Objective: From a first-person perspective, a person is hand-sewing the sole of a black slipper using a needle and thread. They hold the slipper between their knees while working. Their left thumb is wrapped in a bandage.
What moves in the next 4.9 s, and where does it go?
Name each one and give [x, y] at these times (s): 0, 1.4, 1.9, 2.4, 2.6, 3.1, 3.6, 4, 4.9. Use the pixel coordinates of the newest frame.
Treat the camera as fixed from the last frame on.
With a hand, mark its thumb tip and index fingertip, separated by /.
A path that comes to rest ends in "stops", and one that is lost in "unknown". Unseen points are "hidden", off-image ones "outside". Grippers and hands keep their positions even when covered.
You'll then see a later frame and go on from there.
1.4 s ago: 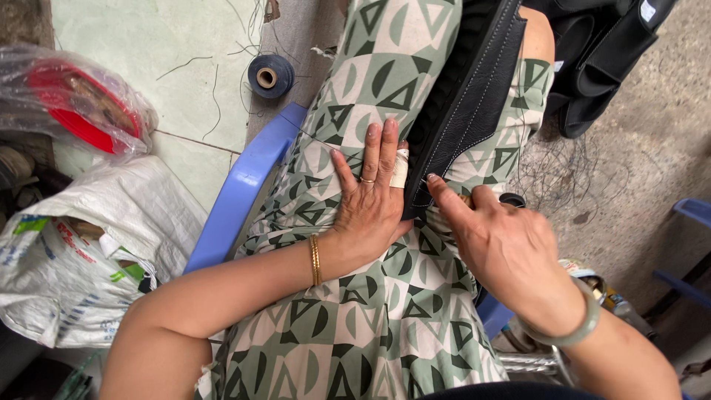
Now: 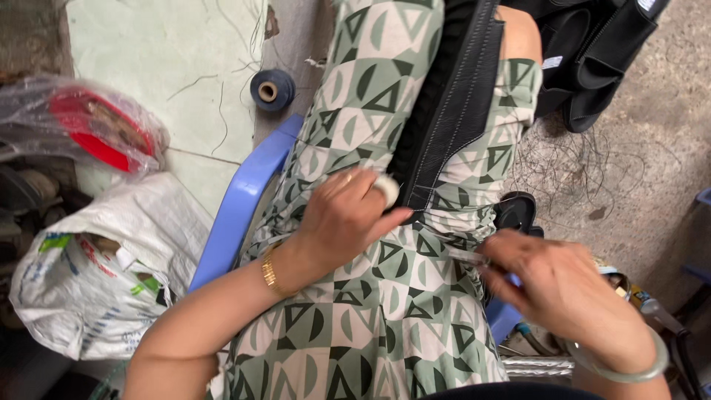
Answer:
black slipper with white stitching: [453, 102] [430, 142] [430, 142] [434, 140] [434, 140] [436, 135] [438, 145] [439, 143] [432, 143]
wooden-handled sewing awl: [480, 260] [465, 235] [520, 219] [447, 232] [446, 232] [445, 239] [430, 233] [423, 228] [445, 236]
strand of sewing thread: [433, 217] [429, 227] [410, 224] [392, 222] [392, 222] [387, 220] [381, 218] [382, 214] [380, 209]
left hand: [411, 227]/[374, 219] [395, 113]/[381, 129] outside/[186, 19] [380, 266]/[401, 155] [375, 264]/[402, 155] [377, 262]/[412, 160] [365, 233]/[357, 213] [376, 233]/[364, 228] [333, 198]/[313, 203]
right hand: [500, 266]/[509, 261] [442, 252]/[455, 244] [498, 224]/[508, 210] [441, 254]/[416, 219] [437, 256]/[414, 220] [443, 261]/[413, 218] [422, 242]/[423, 209] [421, 244]/[413, 207] [415, 246]/[432, 223]

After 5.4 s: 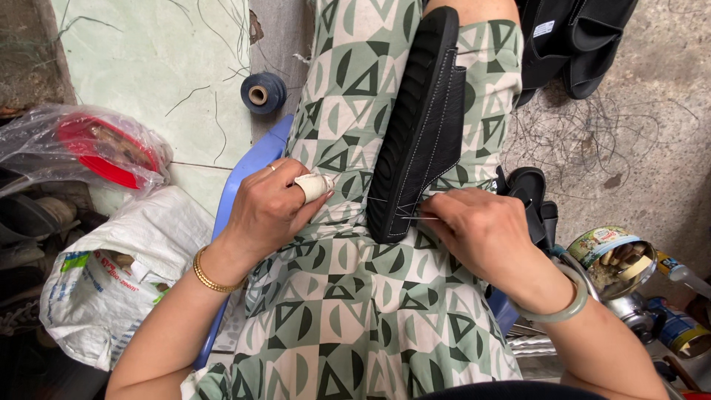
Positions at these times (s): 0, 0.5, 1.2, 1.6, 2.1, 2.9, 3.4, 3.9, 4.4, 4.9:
wooden-handled sewing awl: [435, 219] [696, 191] [550, 193] [447, 210] [444, 209] [434, 212] [420, 211] [418, 205] stops
strand of sewing thread: [378, 200] [397, 215] [387, 203] [382, 197] [382, 197] [382, 197] [378, 197] [384, 203] [380, 199] [380, 194]
left hand: [327, 193]/[307, 201] [236, 143]/[254, 126] [226, 34]/[235, 63] [385, 252]/[398, 141] [390, 245]/[405, 138] [394, 248]/[412, 144] [365, 201]/[367, 173] [388, 221]/[356, 200] [380, 206]/[376, 202] [359, 206]/[344, 227]
right hand: [434, 223]/[432, 222] [685, 179]/[693, 155] [523, 199]/[534, 177] [441, 233]/[413, 198] [438, 226]/[413, 194] [440, 226]/[418, 186] [423, 224]/[412, 187] [418, 221]/[412, 187] [420, 218]/[414, 184] [420, 223]/[420, 185]

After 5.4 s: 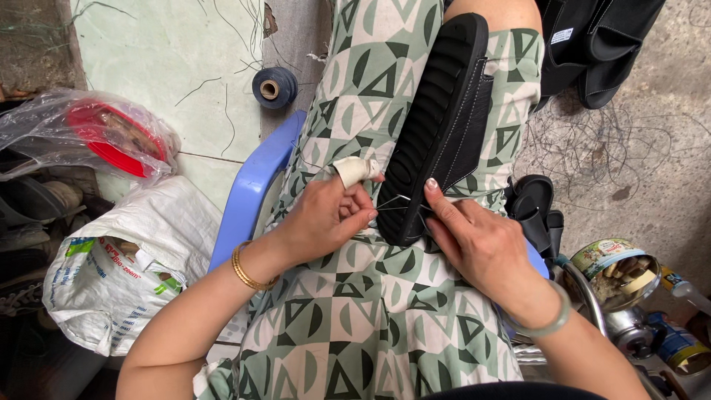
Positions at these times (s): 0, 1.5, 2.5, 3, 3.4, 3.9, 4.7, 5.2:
wooden-handled sewing awl: [431, 210] [528, 214] [465, 211] [457, 209] [444, 213] [435, 202] [463, 208] [493, 224]
strand of sewing thread: [391, 203] [403, 200] [393, 192] [393, 192] [387, 196] [395, 194] [400, 194] [404, 189]
left hand: [378, 218]/[383, 185] [286, 107]/[305, 123] [396, 245]/[421, 132] [399, 244]/[428, 135] [387, 199]/[366, 201] [385, 206]/[389, 167] [340, 179]/[326, 179] [297, 135]/[300, 124]
right hand: [436, 229]/[432, 192] [526, 210]/[525, 188] [456, 235]/[433, 198] [462, 228]/[432, 197] [431, 231]/[442, 189] [437, 224]/[436, 183] [452, 202]/[461, 207] [452, 224]/[468, 194]

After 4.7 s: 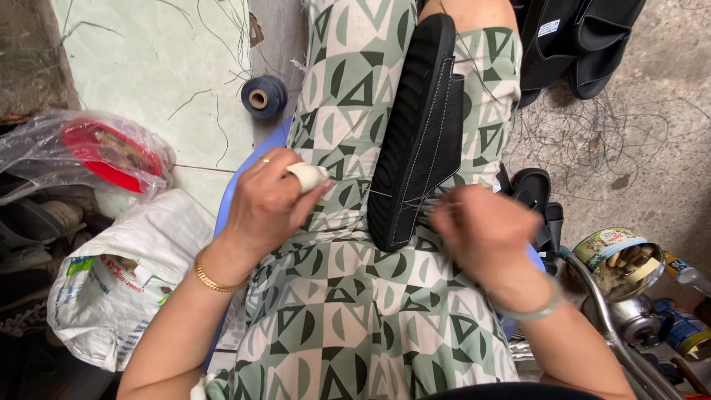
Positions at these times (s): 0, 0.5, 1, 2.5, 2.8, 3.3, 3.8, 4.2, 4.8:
wooden-handled sewing awl: [453, 207] [481, 223] [706, 239] [461, 203] [443, 193] [432, 203] [533, 211] [484, 208] [489, 228]
strand of sewing thread: [389, 197] [390, 193] [408, 204] [384, 190] [380, 190] [371, 191] [386, 194] [389, 191] [405, 195]
left hand: [326, 185]/[313, 186] [278, 145]/[281, 134] [248, 133]/[268, 129] [393, 249]/[411, 130] [395, 244]/[410, 135] [372, 293]/[380, 285] [355, 212]/[356, 169] [323, 191]/[301, 192] [242, 136]/[239, 133]
right hand: [443, 202]/[451, 206] [441, 226]/[455, 194] [690, 235]/[709, 221] [458, 227]/[425, 189] [435, 217]/[425, 190] [433, 218]/[427, 173] [536, 241]/[511, 173] [461, 213]/[468, 201] unknown

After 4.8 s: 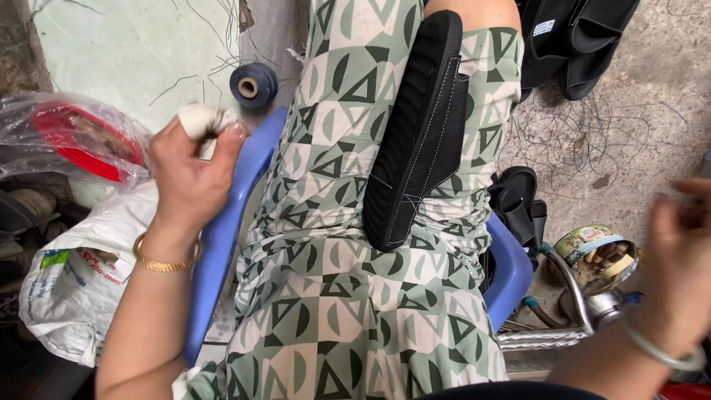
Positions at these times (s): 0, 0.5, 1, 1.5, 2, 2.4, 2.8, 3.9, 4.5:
wooden-handled sewing awl: [486, 231] [489, 246] [480, 207] [471, 199] [428, 192] [426, 189] [461, 205] [674, 201] [618, 233]
strand of sewing thread: [402, 196] [384, 178] [388, 182] [388, 182] [388, 182] [390, 182] [388, 186] [392, 184] [394, 180]
left hand: [237, 132]/[234, 128] outside/[174, 5] [359, 173]/[352, 97] [394, 238]/[418, 118] [396, 235]/[421, 123] [373, 208]/[377, 195] [365, 200]/[363, 158] [233, 123]/[223, 121] [246, 123]/[240, 127]

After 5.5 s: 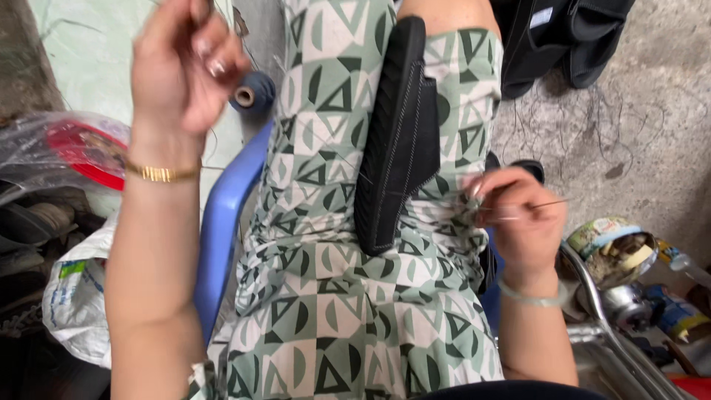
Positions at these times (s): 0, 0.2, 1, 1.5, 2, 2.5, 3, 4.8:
wooden-handled sewing awl: [511, 209] [460, 237] [450, 191] [447, 202] [420, 184] [433, 184] [413, 187] hidden
strand of sewing thread: [372, 183] [371, 174] [364, 181] [364, 181] [364, 181] [364, 181] [364, 181] [409, 199]
left hand: outside/[197, 27] outside/[183, 8] [380, 235]/[388, 112] [382, 233]/[396, 114] [384, 230]/[396, 115] [393, 232]/[401, 120] [383, 230]/[387, 124] [187, 134]/[178, 136]
right hand: [489, 211]/[494, 224] [487, 204]/[496, 228] [438, 215]/[407, 180] [465, 219]/[411, 180] [415, 200]/[413, 176] [440, 202]/[418, 159] [412, 206]/[411, 159] outside

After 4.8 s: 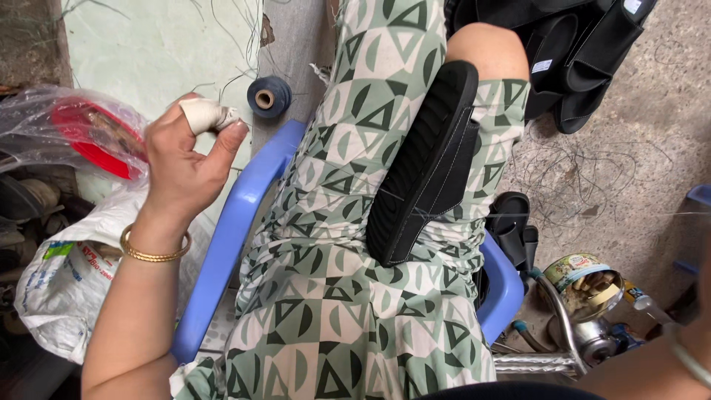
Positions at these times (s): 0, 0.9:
strand of sewing thread: [428, 213] [396, 190]
left hand: [241, 126]/[231, 126] [236, 98]/[218, 66]
right hand: outside/[684, 258] [532, 230]/[535, 211]

